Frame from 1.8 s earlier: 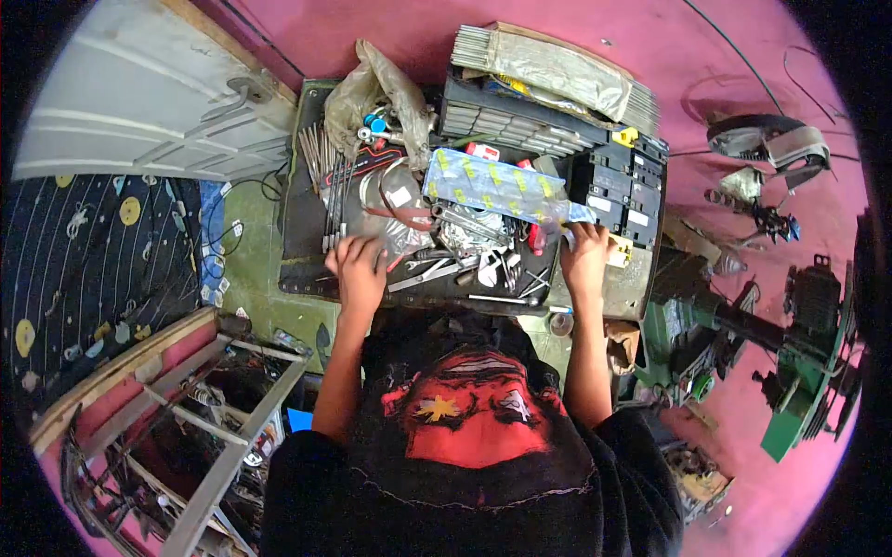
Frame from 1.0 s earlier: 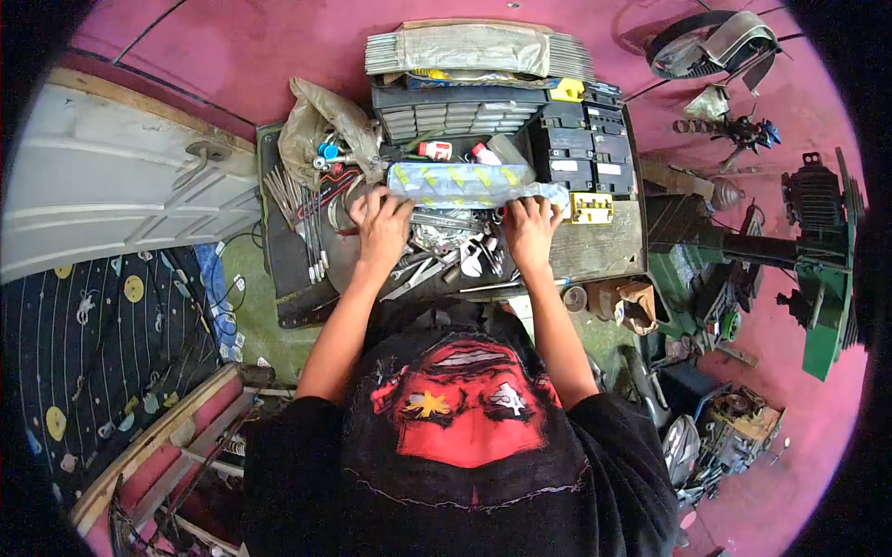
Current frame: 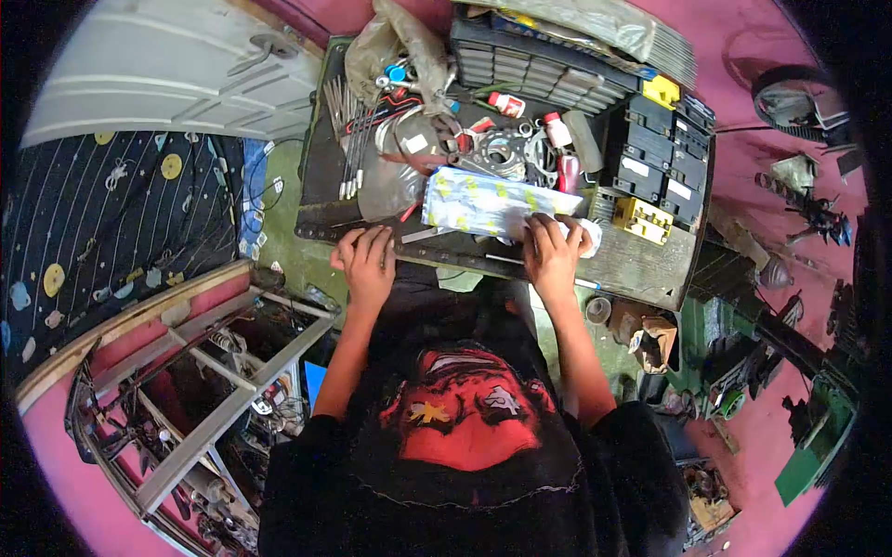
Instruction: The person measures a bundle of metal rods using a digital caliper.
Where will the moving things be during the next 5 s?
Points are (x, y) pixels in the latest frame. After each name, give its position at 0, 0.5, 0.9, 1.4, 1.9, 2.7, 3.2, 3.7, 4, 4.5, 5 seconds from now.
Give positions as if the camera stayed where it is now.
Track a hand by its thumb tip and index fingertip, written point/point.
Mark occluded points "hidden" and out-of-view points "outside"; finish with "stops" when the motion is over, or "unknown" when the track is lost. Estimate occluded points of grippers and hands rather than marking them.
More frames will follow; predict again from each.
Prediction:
blue and yellow patterned plastic sleeve: (505, 207) (510, 211) (510, 211) (510, 211) (510, 211) (510, 211) (510, 211) (514, 218) (511, 216) (515, 215) (516, 225)
thin metal rod with socket end: (365, 142) (365, 142) (365, 142) (365, 142) (367, 146) (370, 185) (498, 224) (616, 257) (612, 259) (607, 255) (600, 247)
left hand: (391, 245)/(388, 230) (334, 163)/(339, 153) (355, 139)/(367, 133) (356, 142)/(369, 136) (356, 142)/(365, 140) (365, 201)/(374, 199) (440, 198)/(452, 191) (565, 200)/(570, 185) (560, 203)/(561, 197) (558, 202)/(564, 198) (563, 218)/(570, 213)
right hand: (528, 239)/(531, 218) (374, 219)/(375, 207) (358, 187)/(370, 179) (358, 188)/(371, 186) (362, 195)/(370, 190) (414, 245)/(416, 235) (560, 290)/(564, 284) (655, 320)/(660, 310) (654, 309)/(656, 299) (655, 295)/(658, 288) (650, 277)/(654, 268)

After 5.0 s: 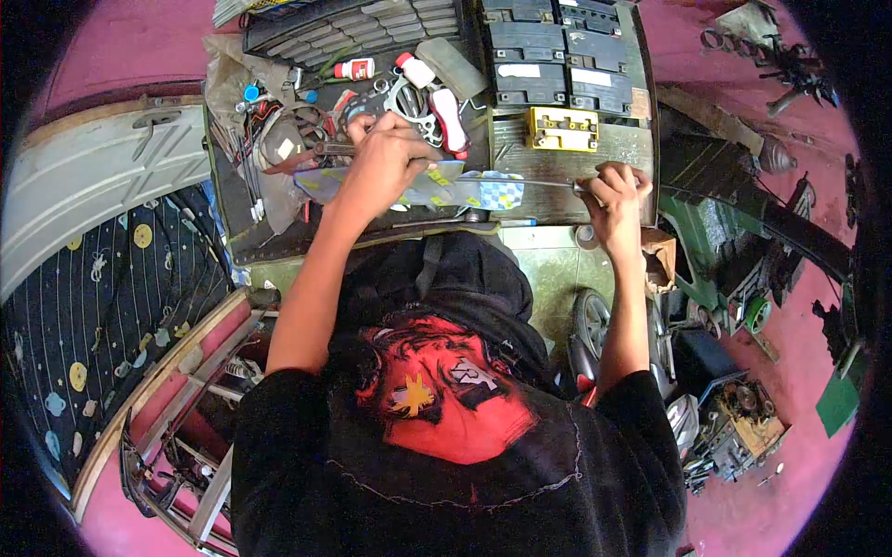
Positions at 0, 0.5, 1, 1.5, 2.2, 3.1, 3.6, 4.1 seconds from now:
blue and yellow patterned plastic sleeve: (407, 187) (420, 184) (406, 188) (397, 186) (419, 176) (467, 180) stops
left hand: (426, 166)/(434, 157) (444, 178)/(455, 169) (439, 180)/(454, 172) (437, 182)/(450, 172) (424, 168)/(427, 151) (245, 205)/(244, 197) (244, 162)/(253, 153) (239, 163)/(249, 156)
right hand: (583, 196)/(583, 185) (499, 181)/(499, 169) (485, 179)/(474, 167) (483, 182)/(469, 171) (496, 174)/(494, 153) (281, 226)/(275, 214) (260, 214)/(270, 205) (263, 215)/(271, 207)

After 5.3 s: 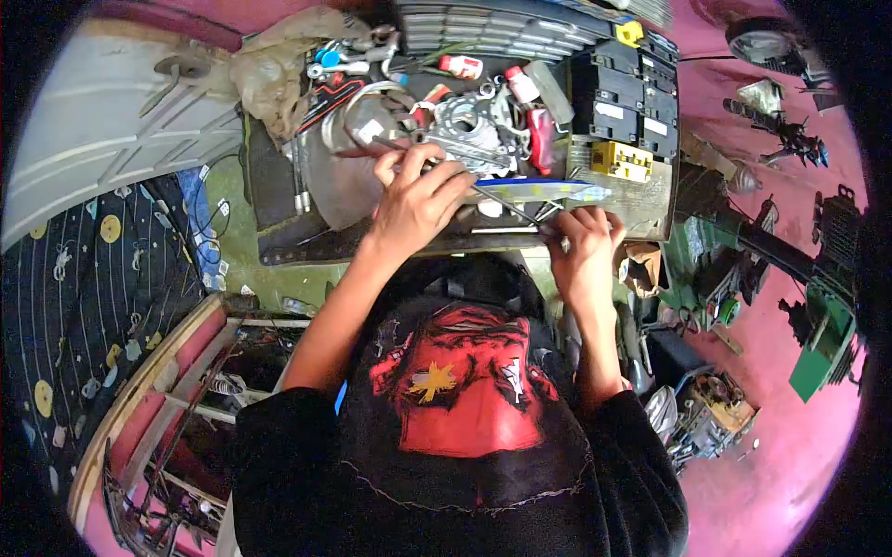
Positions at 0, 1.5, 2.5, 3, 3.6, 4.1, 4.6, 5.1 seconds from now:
blue and yellow patterned plastic sleeve: (530, 191) (475, 195) (463, 199) (464, 199) (463, 197) (466, 192) stops
thin metal rod with socket end: (481, 192) (619, 202) hidden hidden hidden hidden hidden hidden
left hand: (465, 197)/(468, 180) (573, 199)/(578, 192) (568, 211)/(576, 204) (560, 216)/(567, 208) (557, 216)/(567, 208) (559, 207)/(566, 199) (551, 199)/(559, 191) (548, 198)/(557, 188)
right hand: (552, 237)/(555, 227) (670, 215)/(666, 206) (577, 199)/(571, 190) (575, 203)/(567, 193) (577, 211)/(570, 197) (578, 205)/(576, 191) stops

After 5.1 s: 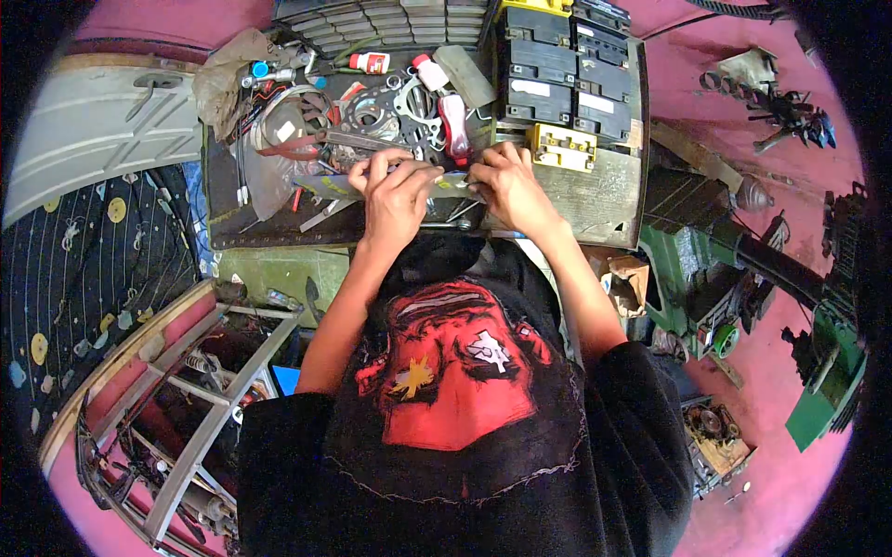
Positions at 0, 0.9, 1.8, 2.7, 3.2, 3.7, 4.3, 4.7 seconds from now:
left hand: (430, 184)/(438, 172) (440, 201)/(446, 192) (427, 188)/(434, 176) (429, 188)/(434, 174) (435, 191)/(440, 181) (426, 184)/(433, 171) (438, 205)/(441, 196) (441, 204)/(444, 194)
right hand: (485, 189)/(476, 178) (467, 194)/(467, 185) (465, 195)/(464, 177) (469, 196)/(461, 174) (479, 186)/(468, 166) (473, 185)/(467, 175) (486, 188)/(489, 182) (483, 173)/(485, 167)

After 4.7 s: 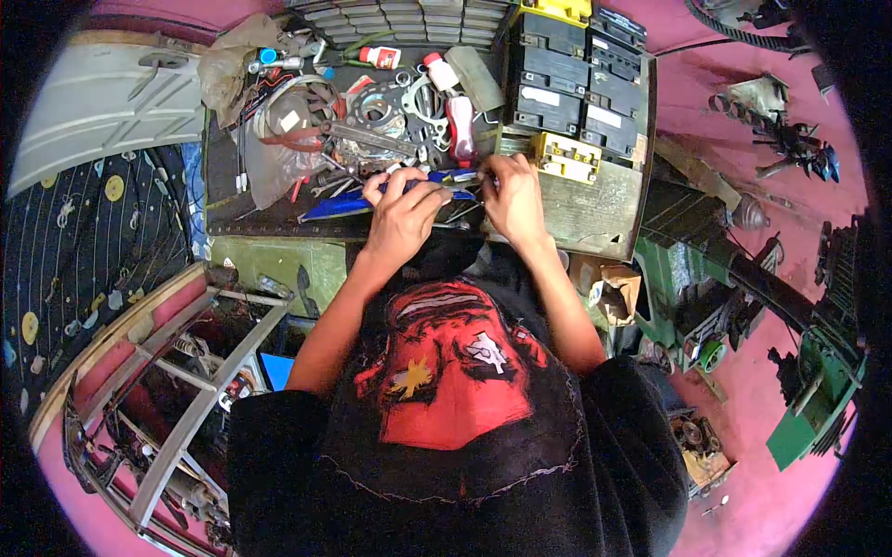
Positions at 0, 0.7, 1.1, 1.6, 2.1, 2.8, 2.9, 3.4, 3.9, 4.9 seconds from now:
blue and yellow patterned plastic sleeve: (390, 195) (394, 185) (390, 186) (383, 187) (383, 187) (383, 187) (383, 187) (383, 187) (383, 187) (409, 185)
thin metal rod with socket end: (244, 150) (244, 150) (244, 150) (244, 150) (244, 150) (242, 141) (240, 147) (222, 178) (274, 192) (559, 213)
left hand: (443, 207)/(447, 197) (438, 186)/(436, 167) (386, 201)/(385, 164) (260, 186)/(258, 171) (220, 152)/(228, 143) (234, 153)/(242, 144) (233, 155)/(240, 147) (229, 186)/(226, 175) (248, 200)/(247, 186) (417, 192)/(424, 183)
right hand: (487, 178)/(489, 172) (496, 171)/(501, 163) (470, 168)/(473, 156) (311, 180)/(307, 163) (229, 193)/(233, 186) (240, 181)/(248, 175) (243, 179)/(250, 175) (256, 189)/(257, 184) (351, 203)/(347, 187) (634, 250)/(639, 238)

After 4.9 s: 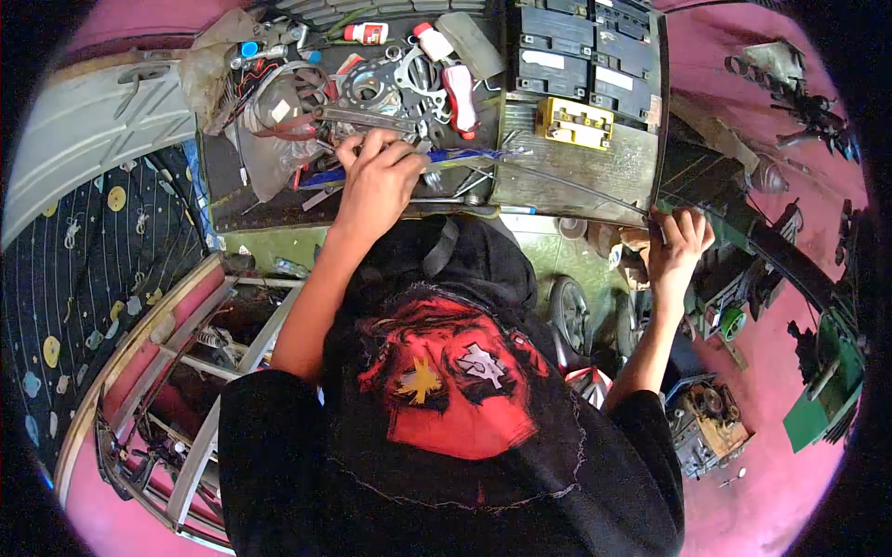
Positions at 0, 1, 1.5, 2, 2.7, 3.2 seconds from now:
blue and yellow patterned plastic sleeve: (411, 163) (416, 164) (418, 163) (400, 167) (394, 165) (389, 163)
thin metal rod with socket end: (571, 184) (571, 175) (524, 164) hidden hidden hidden
right hand: (653, 223)/(657, 210) (656, 205)/(652, 185) (602, 181)/(599, 166) (483, 164)/(480, 153) (473, 159)/(464, 146) (467, 169)/(462, 149)

